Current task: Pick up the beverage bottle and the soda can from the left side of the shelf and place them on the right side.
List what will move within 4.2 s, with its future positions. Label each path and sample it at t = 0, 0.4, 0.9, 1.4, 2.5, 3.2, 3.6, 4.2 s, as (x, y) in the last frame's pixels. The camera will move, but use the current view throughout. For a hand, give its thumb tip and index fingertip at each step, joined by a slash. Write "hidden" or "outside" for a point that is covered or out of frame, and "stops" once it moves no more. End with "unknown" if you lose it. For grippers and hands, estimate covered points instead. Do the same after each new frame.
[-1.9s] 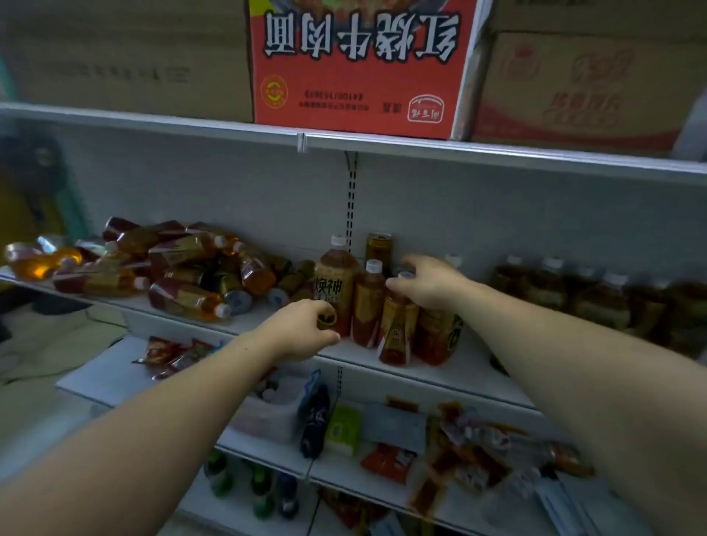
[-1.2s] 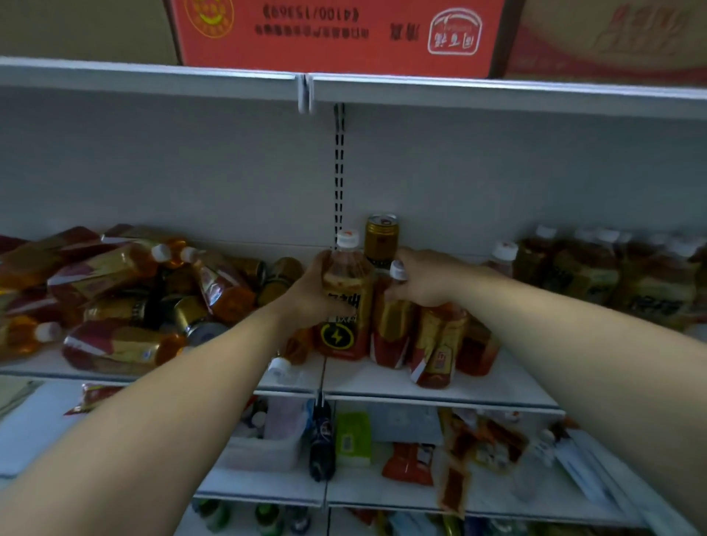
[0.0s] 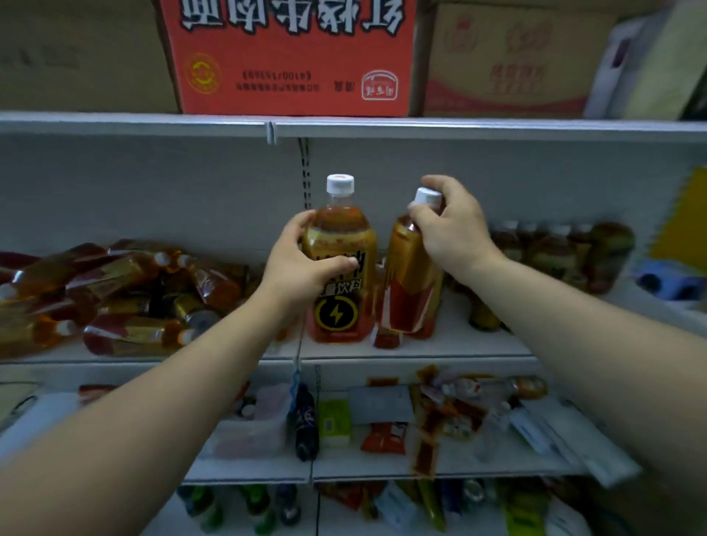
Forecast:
large energy drink bottle with lightning label: (339, 265) (486, 309) (560, 303) (566, 302) (672, 307) (638, 270) (629, 260) (637, 255)
small amber drink bottle: (412, 267) (566, 309) (634, 303) (619, 299) (627, 283) (606, 292) (608, 290) (624, 288)
left hand: (355, 262)/(325, 213) (511, 308)/(475, 255) (594, 300)/(537, 261) (592, 301)/(556, 265) outside/(654, 271) (607, 285)/(586, 244) (606, 284)/(588, 243) (624, 283)/(596, 240)
right hand: (413, 197)/(420, 175) (557, 253)/(566, 230) (621, 261)/(621, 244) (596, 292)/(597, 270) (691, 291)/(690, 271) (653, 267)/(657, 240) (644, 260)/(657, 227) (641, 241)/(667, 215)

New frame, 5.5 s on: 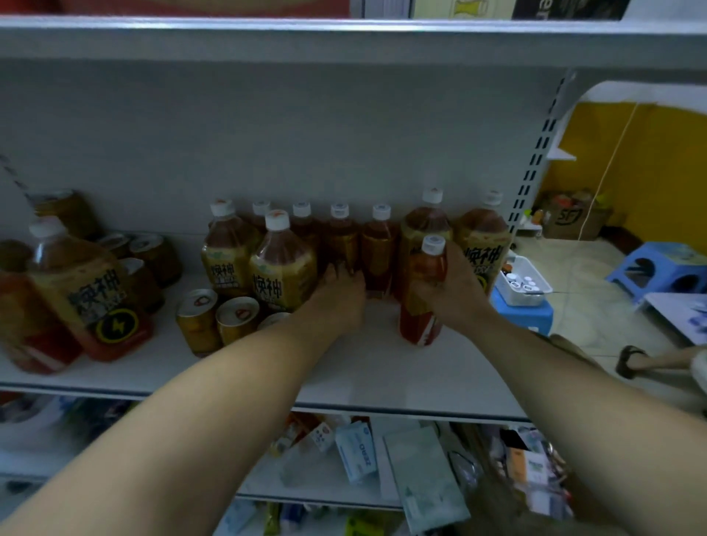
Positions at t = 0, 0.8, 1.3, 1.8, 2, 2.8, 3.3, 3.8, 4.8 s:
gold soda can: (345, 293) (323, 358) (173, 367) (44, 378) outside (12, 321) (20, 293) stops
gold soda can: (274, 322) (276, 337) (277, 348) (144, 320) (65, 338) outside outside outside outside
left hand: (355, 303)/(355, 262) (332, 352)/(325, 302) (177, 368)/(170, 320) (43, 381)/(45, 338) outside outside/(1, 283) outside outside outside/(12, 265)
right hand: (413, 283)/(423, 253) (387, 279)/(419, 231) (248, 359)/(282, 303) (96, 328)/(156, 269) (6, 354)/(64, 289) outside outside outside (17, 271)/(75, 247)

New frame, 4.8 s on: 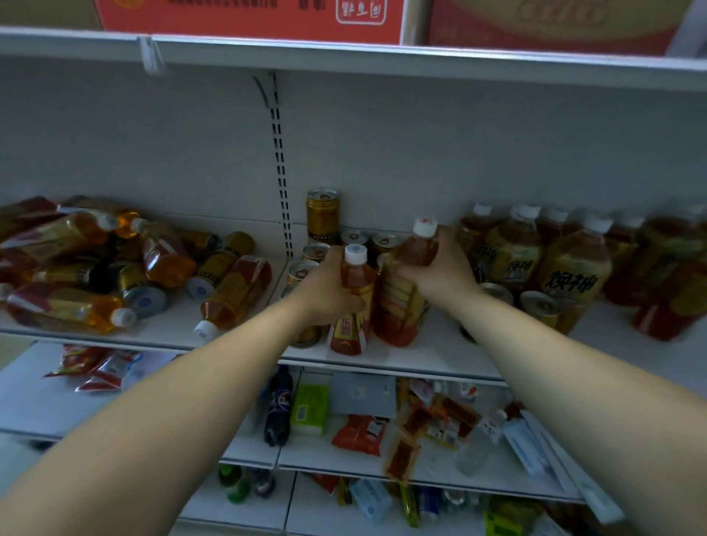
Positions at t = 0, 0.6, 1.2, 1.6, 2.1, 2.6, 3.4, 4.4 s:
small amber drink bottle: (674, 304) (674, 304) (674, 304) (674, 304) (674, 304) (674, 304) (674, 304) (654, 305)
small amber drink bottle: (352, 302) (385, 321) (524, 346) (665, 349) (641, 305) (627, 290) (637, 277) (638, 251)
large energy drink bottle with lightning label: (405, 285) (449, 314) (627, 351) outside outside outside outside outside
left hand: (366, 305)/(354, 256) (403, 322)/(396, 276) (560, 352)/(540, 288) (705, 354)/(682, 300) (671, 305)/(655, 266) (646, 307)/(631, 248) (651, 284)/(633, 241) (688, 308)/(648, 266)
right hand: (387, 262)/(413, 242) (431, 280)/(458, 259) (642, 276)/(663, 282) outside outside outside outside outside

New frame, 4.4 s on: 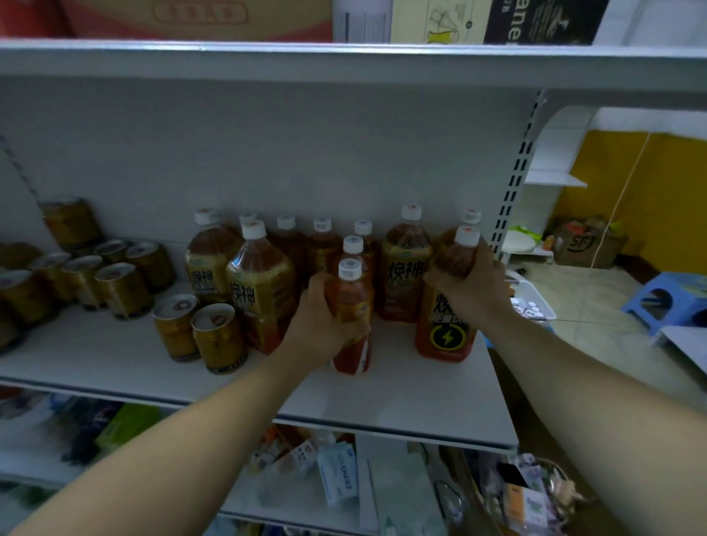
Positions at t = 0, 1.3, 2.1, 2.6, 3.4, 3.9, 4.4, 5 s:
small amber drink bottle: (350, 318) (333, 308) (333, 308) (333, 308) (333, 308) (333, 308) (333, 308) (336, 315)
large energy drink bottle with lightning label: (451, 298) (458, 269) stops
large energy drink bottle with lightning label: (212, 260) (212, 260) (215, 260) (190, 244) (190, 295) (366, 365) (382, 354) (380, 352)
large energy drink bottle with lightning label: (262, 287) (262, 287) (263, 285) (253, 257) (306, 304) (468, 370) (458, 350) (449, 343)
left hand: (367, 323)/(338, 275) (197, 290)/(190, 255) (217, 285)/(210, 226) (198, 258)/(191, 205) (208, 295)/(202, 214) (395, 373)/(370, 305) (373, 372)/(370, 281) (347, 301)/(346, 269)
right hand: (427, 272)/(465, 239) (283, 233)/(324, 191) (238, 282)/(284, 238) (228, 249)/(270, 209) (274, 255)/(331, 205) (437, 340)/(483, 294) (435, 336)/(455, 279) (417, 326)/(443, 271)

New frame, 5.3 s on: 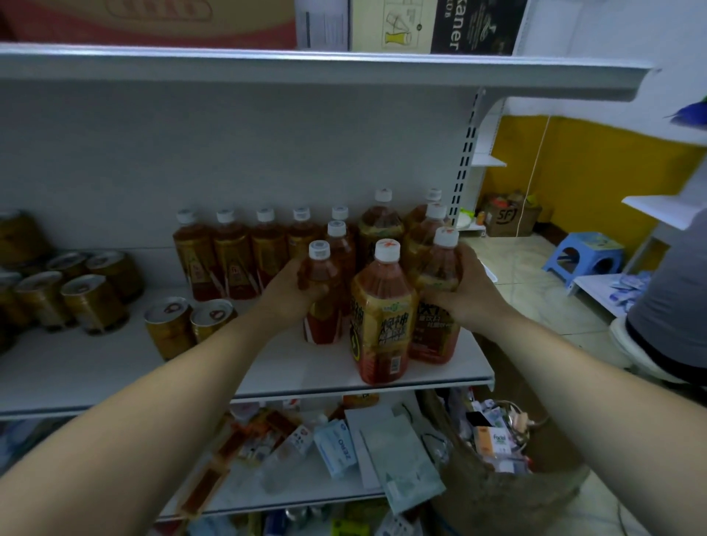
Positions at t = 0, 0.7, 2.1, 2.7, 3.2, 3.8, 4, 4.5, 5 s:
small amber drink bottle: (321, 294) (337, 280) (337, 280) (337, 280) (337, 280) (338, 297) stops
large energy drink bottle with lightning label: (383, 315) (374, 311) (383, 288) (390, 269) (383, 234) stops
large energy drink bottle with lightning label: (437, 298) (441, 298) (442, 297) (447, 293) (443, 298) (395, 295) (396, 295) (395, 296) (393, 309)
left hand: (328, 285)/(326, 255) (405, 307)/(374, 263) (387, 296)/(379, 243) (392, 265)/(382, 225) (375, 252)/(364, 211) (348, 308)/(333, 257) (354, 297)/(338, 257) (325, 288)/(321, 260) (184, 343)/(183, 298)
right hand: (413, 289)/(429, 239) (421, 267)/(434, 234) (476, 211)/(469, 200) (447, 291)/(460, 236) (440, 296)/(455, 242) (390, 294)/(405, 238) (390, 297)/(406, 239) (383, 283)/(408, 225) (215, 319)/(244, 260)

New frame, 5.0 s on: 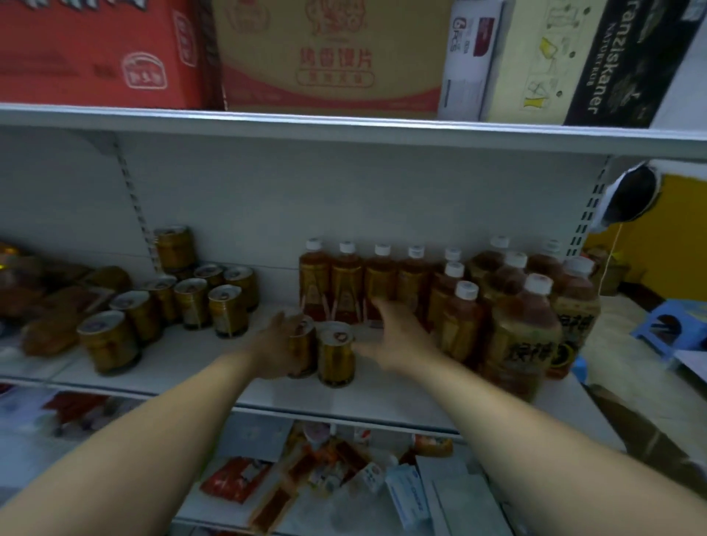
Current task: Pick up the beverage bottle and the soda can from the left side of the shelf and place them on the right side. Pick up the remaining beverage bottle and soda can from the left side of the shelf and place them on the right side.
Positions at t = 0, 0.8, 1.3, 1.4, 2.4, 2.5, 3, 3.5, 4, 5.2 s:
gold soda can: (299, 346) (186, 356) (161, 323) (164, 320) (166, 312) stops
gold soda can: (336, 354) (234, 350) (207, 330) (205, 326) stops
small amber drink bottle: hidden outside outside outside outside outside outside outside outside (316, 344)
small amber drink bottle: (61, 324) (61, 324) (61, 324) (61, 324) (61, 324) (55, 327) (80, 326) (79, 307) (39, 291) (396, 372)
left hand: (307, 359)/(306, 317) (191, 357)/(198, 316) (164, 323)/(173, 291) (164, 322)/(170, 289) outside outside outside outside outside (319, 355)/(315, 312)
right hand: (348, 341)/(372, 291) (222, 355)/(241, 322) (197, 335)/(218, 296) (195, 332)/(220, 294) (17, 323)/(39, 292) (12, 337)/(24, 302) (14, 351)/(26, 327) (14, 288)/(60, 276) outside (362, 340)/(406, 322)

